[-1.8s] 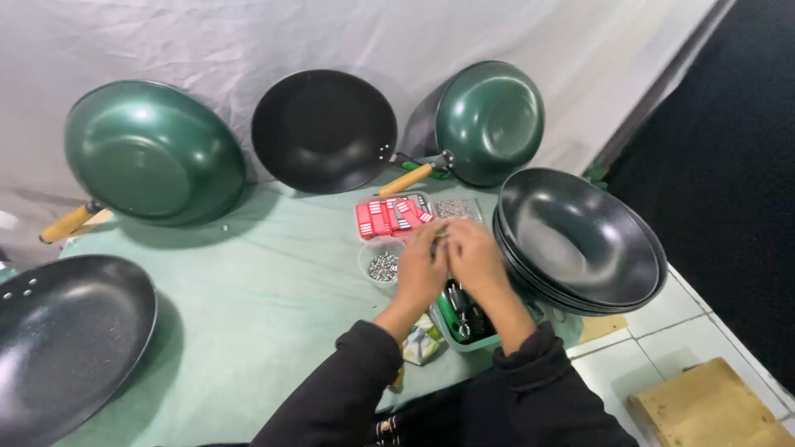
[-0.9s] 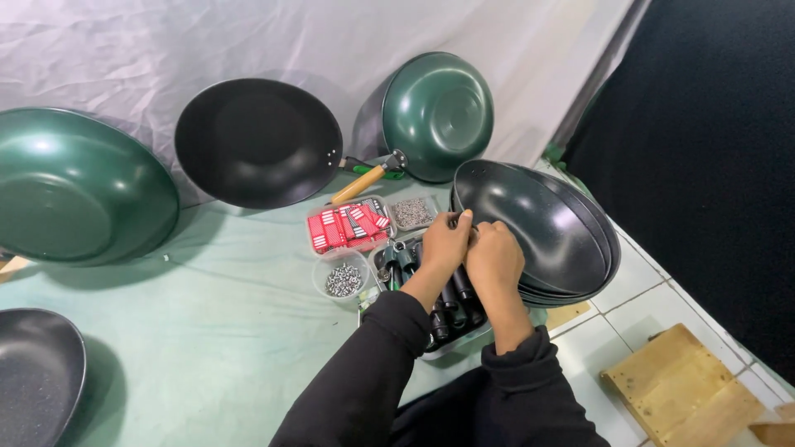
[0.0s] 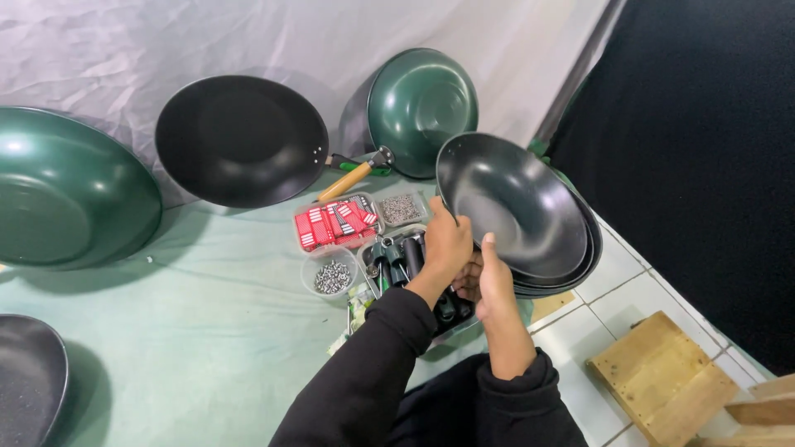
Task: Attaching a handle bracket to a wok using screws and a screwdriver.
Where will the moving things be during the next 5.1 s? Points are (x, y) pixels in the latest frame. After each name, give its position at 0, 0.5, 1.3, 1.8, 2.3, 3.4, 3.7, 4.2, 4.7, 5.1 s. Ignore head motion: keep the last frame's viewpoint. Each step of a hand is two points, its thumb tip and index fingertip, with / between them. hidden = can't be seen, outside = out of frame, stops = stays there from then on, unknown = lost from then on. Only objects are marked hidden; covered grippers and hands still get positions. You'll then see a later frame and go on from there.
green wok with black interior and no handle: (512, 206) (429, 166) (184, 313) (187, 336) (195, 344) stops
metal handle bracket: hidden hidden hidden hidden hidden hidden hidden hidden (354, 278) (313, 296)
left hand: (456, 217)/(444, 206) (389, 261)/(353, 233) (258, 369)/(284, 358) (255, 379)/(255, 377) (279, 338)/(319, 330) (342, 289)/(355, 285) (342, 287)/(358, 285) (339, 291)/(354, 286) (343, 298)/(358, 292) (312, 298)/(315, 297)
right hand: (493, 239)/(461, 262) (420, 260)/(418, 280) (293, 319)/(299, 337) (286, 324)/(292, 348) (295, 312)/(307, 321) (365, 284)/(364, 283) (357, 287)/(359, 283) (365, 283)/(364, 283) (371, 284)/(363, 281) (335, 323)/(324, 320)

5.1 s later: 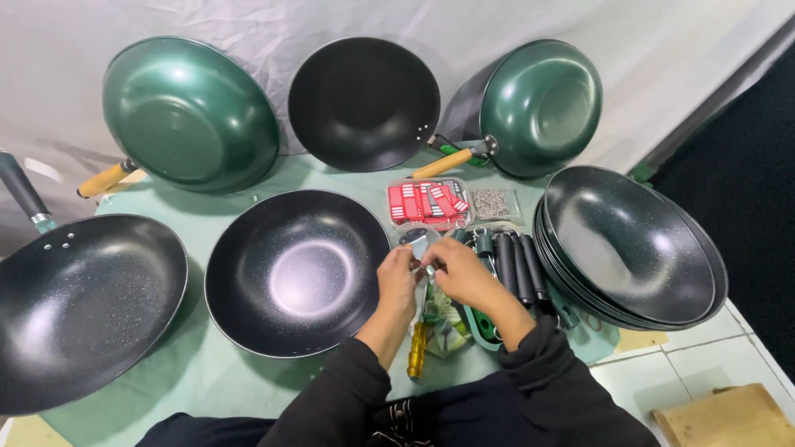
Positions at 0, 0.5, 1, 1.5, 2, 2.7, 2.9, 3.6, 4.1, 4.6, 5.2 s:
green wok with black interior and no handle: (298, 273) (298, 273) (311, 264) (312, 258) (319, 222) (298, 228) (307, 238) (319, 236) (319, 240) stops
metal handle bracket: (417, 245) (386, 254) (382, 270) (392, 241) (406, 221) (381, 234) (378, 233) (371, 242) (341, 276) (335, 284) (337, 290)
left hand: (412, 247)/(415, 247) (380, 260)/(387, 259) (330, 352)/(332, 335) (348, 323)/(350, 314) (348, 267)/(345, 272) (281, 262)/(286, 248) (302, 280)/(318, 275) (321, 286)/(332, 288) (326, 287)/(340, 293) (323, 287)/(331, 295) (322, 289)/(331, 290)
right hand: (436, 274)/(426, 268) (386, 266)/(390, 265) (381, 280)/(376, 275) (393, 253)/(386, 246) (401, 232)/(396, 225) (376, 249)/(375, 249) (370, 249)/(376, 256) (382, 258)/(380, 248) (348, 304)/(337, 294) (335, 336)/(331, 307) (342, 334)/(335, 307)

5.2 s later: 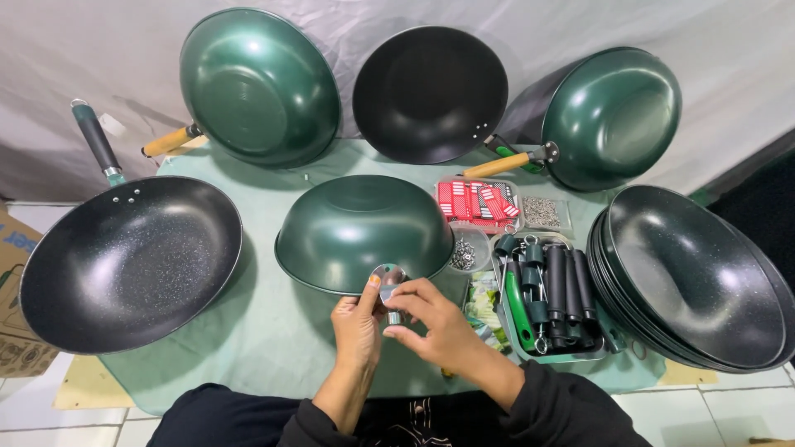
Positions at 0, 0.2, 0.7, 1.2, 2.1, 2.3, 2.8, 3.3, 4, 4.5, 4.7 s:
metal handle bracket: (390, 288) (389, 288) (403, 270) (433, 248) (387, 290) (387, 291) (387, 289) (413, 260) (395, 281) (393, 285) (400, 274)
right hand: (390, 333)/(387, 305) (398, 329)/(388, 310) (411, 303)/(411, 289) (436, 282)/(438, 265) (388, 329)/(389, 308) (389, 330)/(388, 308) (391, 329)/(390, 309) (412, 299)/(419, 279) (399, 322)/(402, 304) (396, 326)/(399, 307) (404, 313)/(408, 294)

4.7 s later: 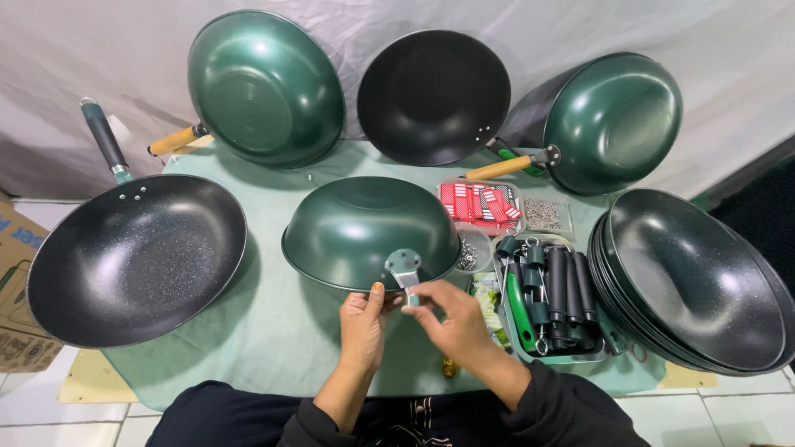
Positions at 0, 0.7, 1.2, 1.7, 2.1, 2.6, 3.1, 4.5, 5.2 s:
metal handle bracket: (405, 272) (395, 284) (394, 287) (430, 250) (407, 271) (400, 279) (432, 249) (420, 257) (394, 285)
right hand: (409, 310)/(413, 292) (399, 325)/(402, 306) (399, 327)/(399, 308) (427, 287)/(437, 272) (410, 311)/(415, 292) (403, 318)/(407, 300) (431, 286)/(440, 271) (420, 295)/(427, 276) (396, 326)/(399, 307)

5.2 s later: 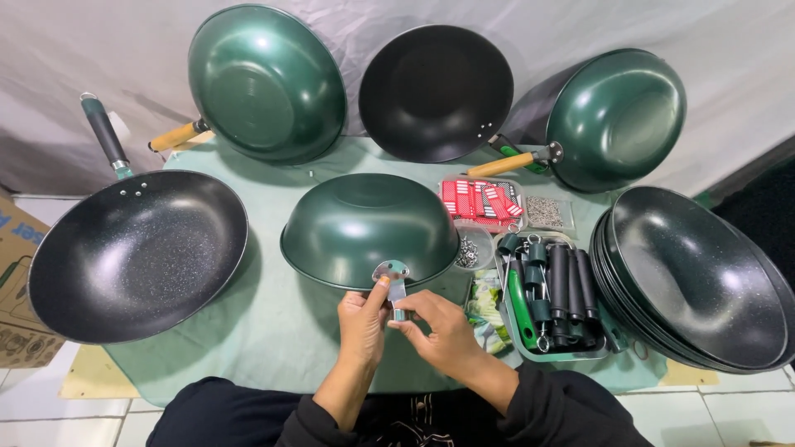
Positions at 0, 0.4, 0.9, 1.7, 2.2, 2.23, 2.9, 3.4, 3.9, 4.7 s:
left hand: (382, 284)/(387, 275) (381, 284)/(386, 278) (382, 283)/(386, 276) (377, 283)/(376, 276) (373, 276)/(375, 270) stops
right hand: (395, 325)/(398, 306) (393, 327)/(396, 308) (390, 329)/(393, 310) (462, 253)/(459, 246) (478, 239)/(474, 235) (477, 242)/(473, 238) (465, 248)/(464, 243) (472, 224)/(472, 223) (440, 295)/(436, 288) (396, 301)/(387, 286)

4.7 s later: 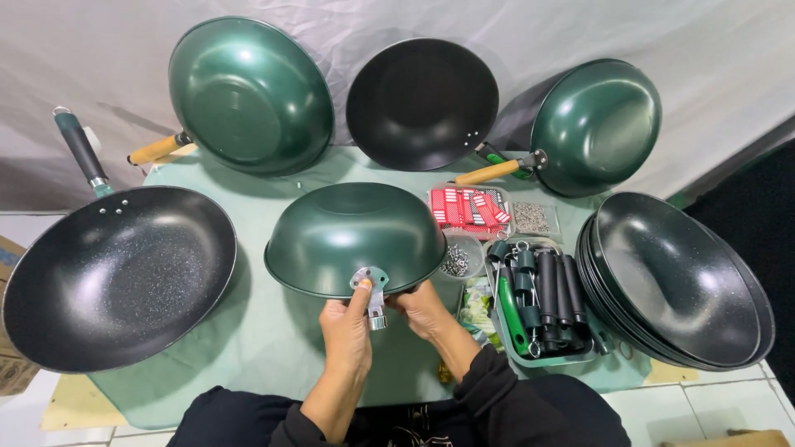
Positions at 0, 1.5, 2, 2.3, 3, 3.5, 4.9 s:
right hand: (388, 306)/(379, 291) (391, 285)/(395, 267) (396, 287)/(398, 273) (400, 288)/(400, 275) (403, 291)/(401, 281) (481, 263)/(472, 258) (462, 242)/(463, 240)

